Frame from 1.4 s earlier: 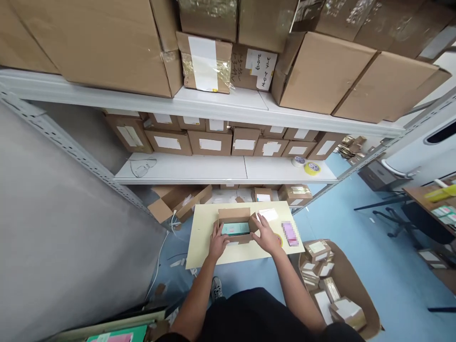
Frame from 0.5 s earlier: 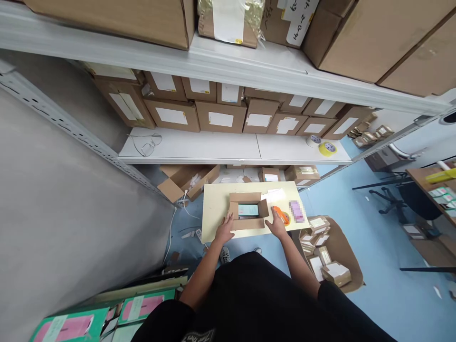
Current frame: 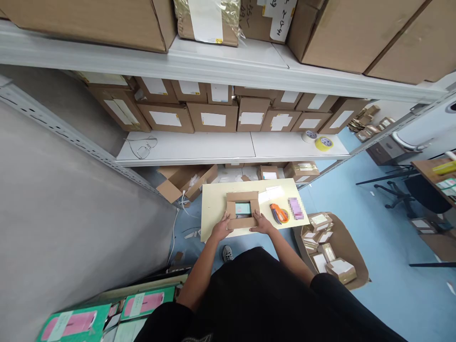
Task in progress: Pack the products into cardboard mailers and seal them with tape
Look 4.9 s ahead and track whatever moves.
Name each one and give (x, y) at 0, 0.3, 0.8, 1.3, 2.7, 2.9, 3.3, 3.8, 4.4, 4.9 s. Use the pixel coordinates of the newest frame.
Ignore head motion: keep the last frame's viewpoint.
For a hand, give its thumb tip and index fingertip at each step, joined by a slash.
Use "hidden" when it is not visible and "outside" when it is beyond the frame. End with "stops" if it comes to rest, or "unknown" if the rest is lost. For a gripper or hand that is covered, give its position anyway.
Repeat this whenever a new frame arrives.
small cardboard mailer box: (242, 210) (243, 205) (246, 206) (246, 207) (253, 205) (252, 206) (242, 208) (238, 209) (242, 203) (253, 204)
orange and blue tape dispenser: (279, 214) (279, 214) (279, 214) (279, 214) (280, 208) (281, 208) (249, 202) (252, 207) (250, 212) (255, 211)
left hand: (233, 230)/(232, 214) (232, 216)/(229, 209) (232, 206)/(231, 193) (237, 221)/(232, 208) (245, 224)/(236, 209) (245, 224)/(237, 207) (241, 226)/(234, 208) (236, 215)/(235, 207) (249, 205)/(248, 206) (254, 207)/(251, 209)
right hand: (250, 231)/(251, 213) (255, 213)/(258, 205) (257, 212)/(264, 202) (259, 212)/(263, 202) unknown

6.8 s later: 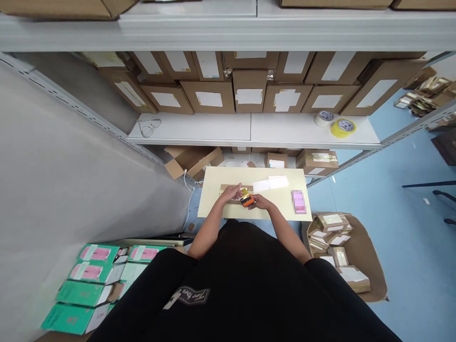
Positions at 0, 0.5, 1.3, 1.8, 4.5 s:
orange and blue tape dispenser: (247, 198) (242, 196) (247, 194) (238, 192) (237, 191)
left hand: (244, 186)/(242, 195) (238, 189)/(239, 189) (220, 183)/(221, 183) (211, 189)/(211, 192) (219, 191)/(222, 194)
right hand: (248, 210)/(246, 204) (243, 207)/(242, 198) (245, 197)/(251, 199) (235, 195)/(243, 195) (234, 193)/(240, 191)

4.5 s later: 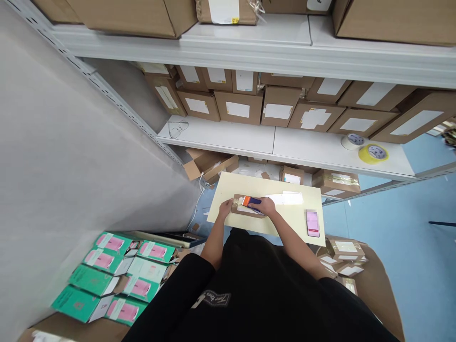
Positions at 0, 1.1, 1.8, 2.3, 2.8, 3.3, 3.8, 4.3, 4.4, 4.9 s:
small cardboard mailer box: (244, 206) (250, 206) (244, 202) (232, 200) (232, 202) (259, 211) (252, 207) (234, 204) (237, 206) (257, 215)
orange and blue tape dispenser: (252, 202) (282, 209) (271, 207) (236, 197) (236, 199) (261, 210) (278, 220) (236, 201) (236, 203) (271, 220)
left hand: (232, 199)/(234, 202) (238, 199)/(237, 202) (233, 195)/(235, 200) (224, 189)/(227, 190) (228, 192)/(229, 187) (252, 201)/(253, 197) (245, 196)/(248, 194) (228, 191)/(228, 189) (229, 194)/(228, 191) (249, 206)/(247, 201)
right hand: (249, 204)/(254, 202) (278, 211)/(288, 212) (266, 206)/(276, 211) (231, 199)/(244, 200) (235, 200)/(243, 202) (261, 211)/(270, 214) (276, 220)/(285, 225) (235, 202)/(243, 202) (234, 204)/(242, 203) (270, 223)/(279, 224)

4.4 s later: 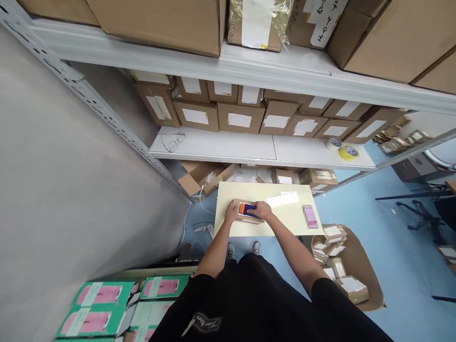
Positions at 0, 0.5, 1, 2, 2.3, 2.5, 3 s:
small cardboard mailer box: (248, 213) (268, 219) (257, 214) (248, 210) (245, 209) stops
orange and blue tape dispenser: (248, 210) (284, 220) (290, 221) (283, 215) (265, 211) (265, 208) (264, 205)
left hand: (237, 203)/(233, 200) (259, 210)/(253, 206) (245, 206)/(241, 205) unknown
right hand: (247, 211)/(254, 209) (285, 222)/(291, 222) (287, 220)/(294, 223) (280, 215)/(288, 216) (263, 211)/(270, 210) (263, 208)/(270, 209) (262, 207)/(265, 204)

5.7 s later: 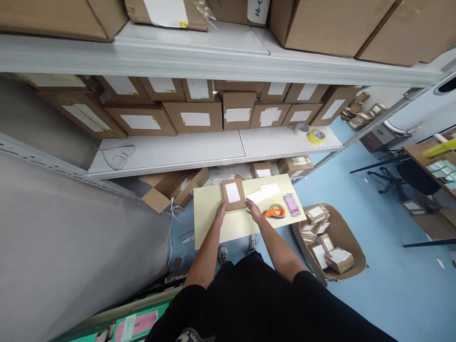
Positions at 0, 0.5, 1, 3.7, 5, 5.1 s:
white shipping label: (254, 197) (261, 192) (261, 191) (285, 189) (273, 181) (274, 179)
right hand: (251, 202)/(246, 197) (268, 195)/(264, 191) (264, 201)/(260, 195) unknown

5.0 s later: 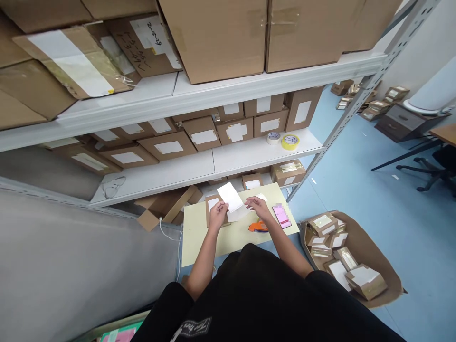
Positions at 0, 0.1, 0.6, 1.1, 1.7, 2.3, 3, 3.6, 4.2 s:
white shipping label: (230, 197) (229, 195) (234, 193) (235, 191) (240, 197) (245, 203) (231, 205) (162, 207) (117, 241)
left hand: (229, 203)/(229, 206) (227, 203)/(227, 205) (231, 200)/(231, 201) (232, 198)/(233, 198) (237, 198)/(233, 192) (243, 200)/(247, 203) (229, 205)/(233, 208) (151, 215)/(158, 215) (112, 246)/(122, 244)
right hand: (247, 202)/(246, 200) (246, 204)/(245, 203) (249, 203)/(248, 204) (249, 202)/(249, 202) (250, 199)/(250, 201) (249, 202)/(249, 204) (231, 206)/(236, 206) (210, 200)/(216, 200) unknown

